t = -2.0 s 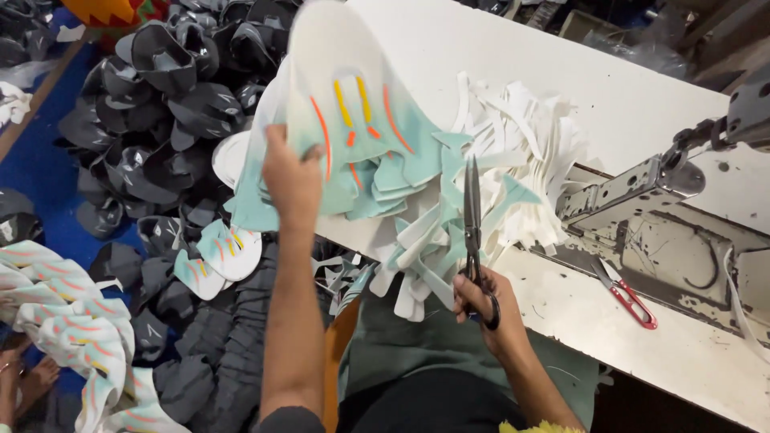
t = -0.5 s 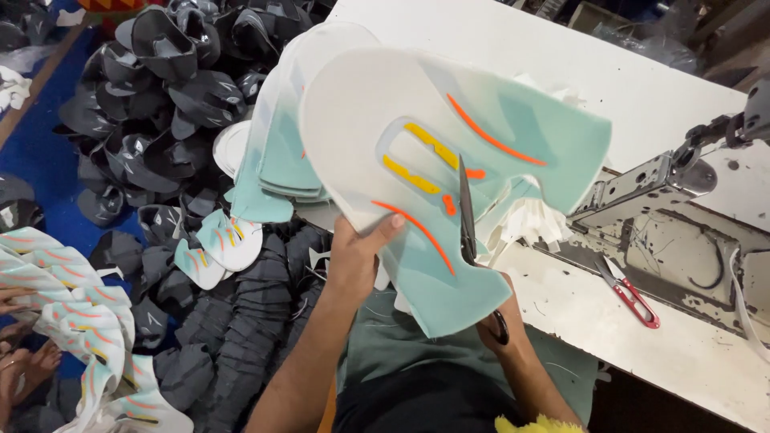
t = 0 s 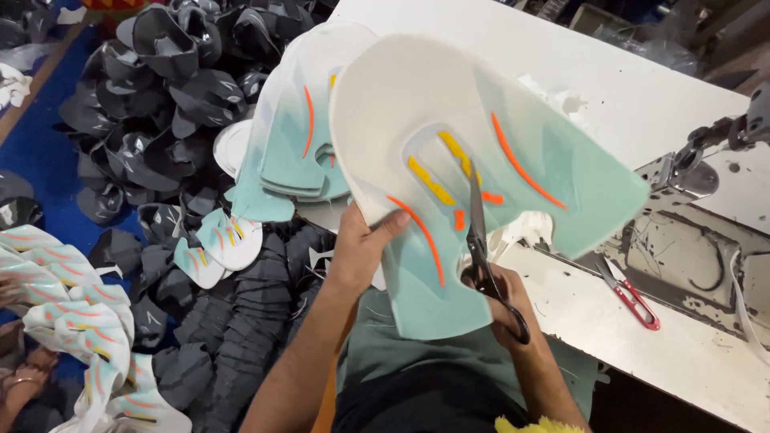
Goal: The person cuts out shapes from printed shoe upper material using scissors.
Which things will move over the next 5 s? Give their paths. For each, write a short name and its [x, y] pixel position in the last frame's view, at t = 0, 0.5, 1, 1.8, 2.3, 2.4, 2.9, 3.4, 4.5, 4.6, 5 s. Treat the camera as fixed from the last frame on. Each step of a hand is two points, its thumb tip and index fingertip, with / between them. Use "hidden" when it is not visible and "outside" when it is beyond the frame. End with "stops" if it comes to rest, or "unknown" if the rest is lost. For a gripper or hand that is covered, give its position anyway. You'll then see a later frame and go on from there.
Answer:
large black scissors: [479, 247] [475, 247] [472, 254] [465, 253] [466, 256] [470, 253] [445, 210] [439, 190] [448, 209] [462, 210] [454, 199]
white and mint shoe upper: [451, 174] [464, 177] [462, 191] [464, 205] [465, 214] [468, 227] [456, 225] [463, 208] [481, 218] [489, 218] [466, 189]
left hand: [404, 214]/[406, 197] [404, 207]/[403, 180] [409, 217]/[410, 188] [412, 204]/[404, 169] [410, 186]/[399, 148] [419, 203]/[413, 176] [398, 221]/[389, 186] [398, 235]/[389, 208] [390, 217]/[382, 182] [407, 232]/[399, 193] [409, 219]/[406, 188]
right hand: [470, 293]/[473, 291] [470, 304]/[465, 295] [469, 305]/[469, 304] [454, 300]/[458, 302] [454, 301]/[446, 295] [453, 298]/[452, 278] [449, 290]/[446, 284] [451, 293]/[455, 269] [455, 307]/[455, 297] [458, 298]/[456, 288] [458, 295]/[454, 285]

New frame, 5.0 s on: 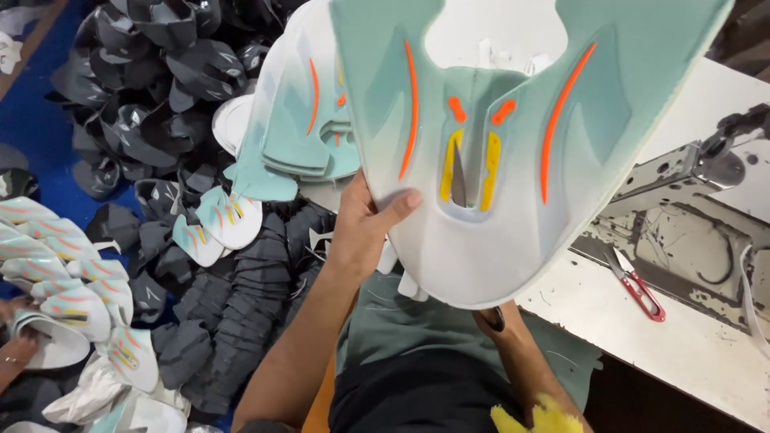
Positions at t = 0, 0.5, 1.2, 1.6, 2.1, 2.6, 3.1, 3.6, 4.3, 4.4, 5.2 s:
large black scissors: [458, 180] [472, 194] [476, 204] [483, 206] [474, 209] [479, 205] [468, 196] [463, 227] [480, 224] [472, 220] [488, 208]
white and mint shoe upper: [475, 168] [480, 197] [484, 213] [486, 225] [452, 249] [448, 253] [450, 242] [144, 198] [220, 225] stops
white and mint shoe upper: [307, 90] [307, 90] [307, 90] [307, 90] [307, 90] [307, 90] [307, 90] [307, 90] [352, 17] [352, 41] [453, 129]
left hand: [416, 199]/[412, 167] [434, 227]/[428, 200] [427, 214]/[427, 193] [433, 222]/[437, 208] [409, 215]/[414, 193] [412, 220]/[418, 202] [397, 217]/[385, 185] [145, 196]/[76, 212] [327, 93]/[280, 55] [344, 133]/[327, 98] [429, 201]/[426, 180]
right hand: [461, 278]/[457, 268] [465, 269]/[455, 255] [477, 268]/[462, 242] [484, 260]/[470, 237] [481, 258]/[472, 246] [483, 257]/[481, 255] [476, 264]/[481, 271] [453, 267]/[456, 277] [466, 261]/[468, 274] [461, 260]/[461, 271] [470, 278]/[471, 269]

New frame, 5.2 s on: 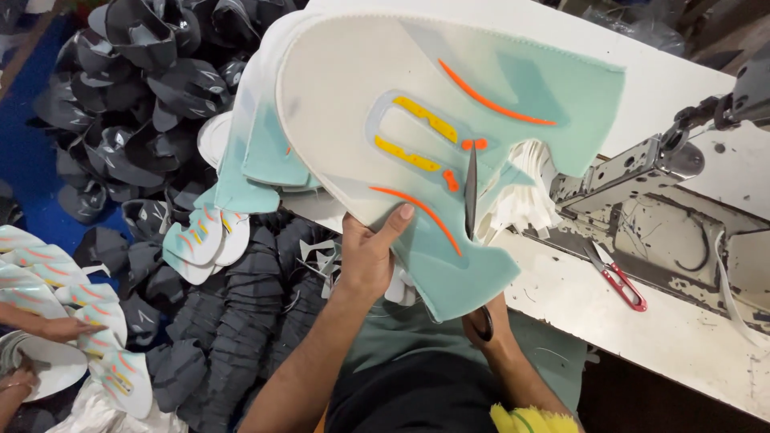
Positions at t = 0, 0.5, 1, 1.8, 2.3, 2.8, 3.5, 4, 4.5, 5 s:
large black scissors: [470, 216] [483, 238] [473, 242] [473, 249] [463, 249] [467, 249] [463, 240] [455, 221] [439, 188] [447, 181]
white and mint shoe upper: [427, 142] [446, 167] [452, 156] [462, 181] [455, 203] [455, 213] [445, 212] [435, 222] [431, 222] [451, 204]
left hand: [408, 213]/[404, 192] [417, 228]/[418, 209] [395, 194]/[382, 161] [405, 208]/[401, 178] [404, 184]/[388, 141] [407, 206]/[401, 166] [403, 191]/[395, 155] [395, 206]/[388, 167] [376, 199]/[375, 174] [372, 206]/[368, 179]
right hand: [456, 286]/[457, 278] [456, 282]/[458, 268] [466, 294]/[470, 293] [467, 300]/[468, 295] [460, 302]/[450, 298] [452, 296]/[453, 296] [457, 291]/[456, 289] [450, 287]/[450, 278] [451, 275]/[449, 253] [449, 282]/[445, 263]

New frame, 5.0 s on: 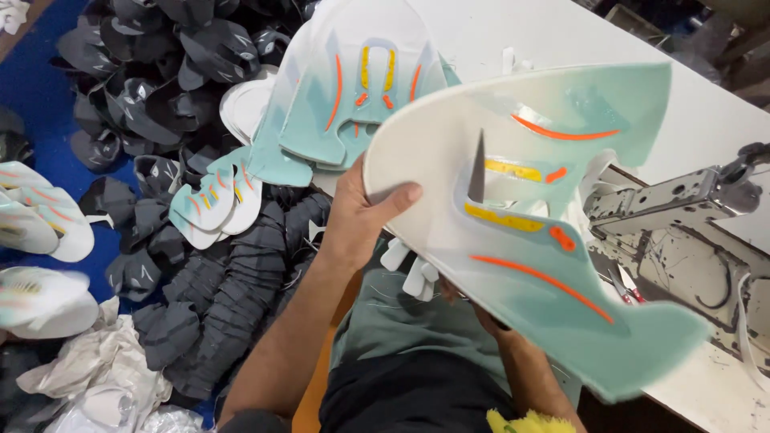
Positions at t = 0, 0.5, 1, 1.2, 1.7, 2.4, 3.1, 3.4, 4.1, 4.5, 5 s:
large black scissors: [478, 178] [488, 191] [487, 191] [489, 183] [491, 177] [494, 199] [498, 216] [516, 218] [498, 198] [506, 232] [515, 233]
white and mint shoe upper: [505, 196] [521, 207] [527, 192] [517, 164] [502, 161] [506, 203] [511, 237] [512, 250] [462, 241] [163, 136] [267, 195]
white and mint shoe upper: [367, 72] [367, 72] [367, 72] [367, 72] [367, 72] [367, 72] [367, 72] [367, 72] [367, 72] [367, 72] [393, 74]
left hand: [413, 190]/[411, 162] [430, 218]/[425, 186] [435, 221]/[429, 186] [436, 216]/[438, 174] [445, 194]/[446, 175] [452, 225]/[450, 204] [448, 226]/[449, 209] [457, 220]/[462, 193] [427, 215]/[421, 185] [135, 154]/[68, 167] [372, 112]/[311, 78]
right hand: [467, 278]/[464, 260] [466, 286]/[461, 273] [470, 291]/[461, 279] [474, 293]/[463, 280] [491, 299]/[473, 284] [462, 282]/[476, 249] [497, 274]/[505, 263] [509, 272]/[516, 268] [481, 271]/[486, 281] [486, 267]/[483, 277] [492, 266]/[486, 280]

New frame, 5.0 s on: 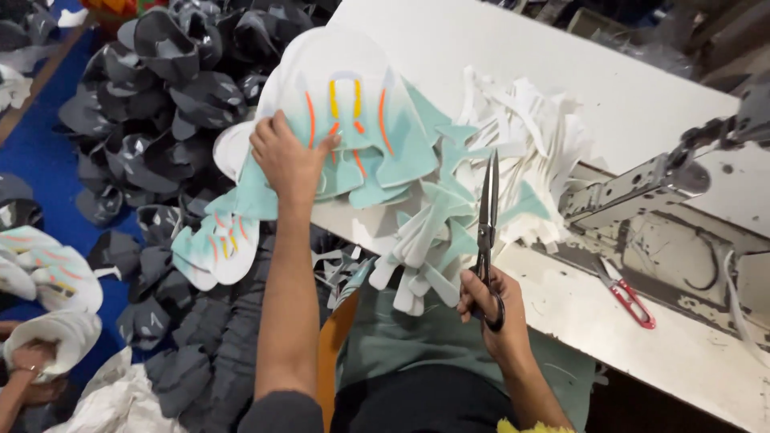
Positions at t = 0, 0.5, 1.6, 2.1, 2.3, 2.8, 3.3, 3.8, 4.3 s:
large black scissors: [486, 238] [468, 238] [470, 225] [464, 248] [464, 249] [463, 249] [453, 247] [457, 252] [447, 254]
white and mint shoe upper: [344, 106] [293, 95] [415, 164] [434, 176] [439, 173] [441, 179] [439, 184] [445, 205] [430, 204]
left hand: [340, 139]/[279, 116] [307, 172]/[286, 149] [391, 211]/[386, 192] [390, 207]/[386, 193] [390, 194]/[386, 177] [397, 195]/[392, 168] [394, 178]/[386, 153] [406, 196]/[397, 168] [392, 179]/[385, 160]
right hand: [467, 273]/[465, 287] [454, 273]/[454, 285] [453, 291]/[453, 267] [452, 288]/[455, 282] [459, 295]/[457, 290] [461, 299]/[464, 300] [444, 289]/[446, 293] [445, 296]/[450, 307] [442, 295]/[438, 305]

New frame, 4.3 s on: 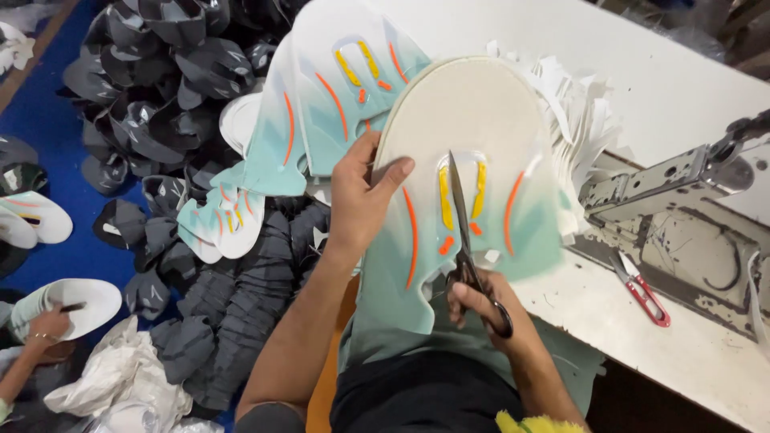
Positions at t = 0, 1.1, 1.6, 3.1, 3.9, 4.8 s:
large black scissors: [466, 247] [464, 175] [460, 167] [468, 189] [480, 200] [482, 214]
white and mint shoe upper: [461, 198] [479, 209] [492, 182] [466, 178] [483, 217] [478, 228]
left hand: [414, 166]/[407, 145] [388, 183]/[395, 166] [388, 195]/[382, 166] [419, 203]/[414, 184] [434, 232]/[438, 217] [426, 221]/[428, 206]
right hand: [458, 289]/[453, 298] [463, 278]/[457, 267] [466, 285]/[451, 270] [458, 262]/[451, 238] [493, 259]/[471, 244] [507, 277]/[498, 268]

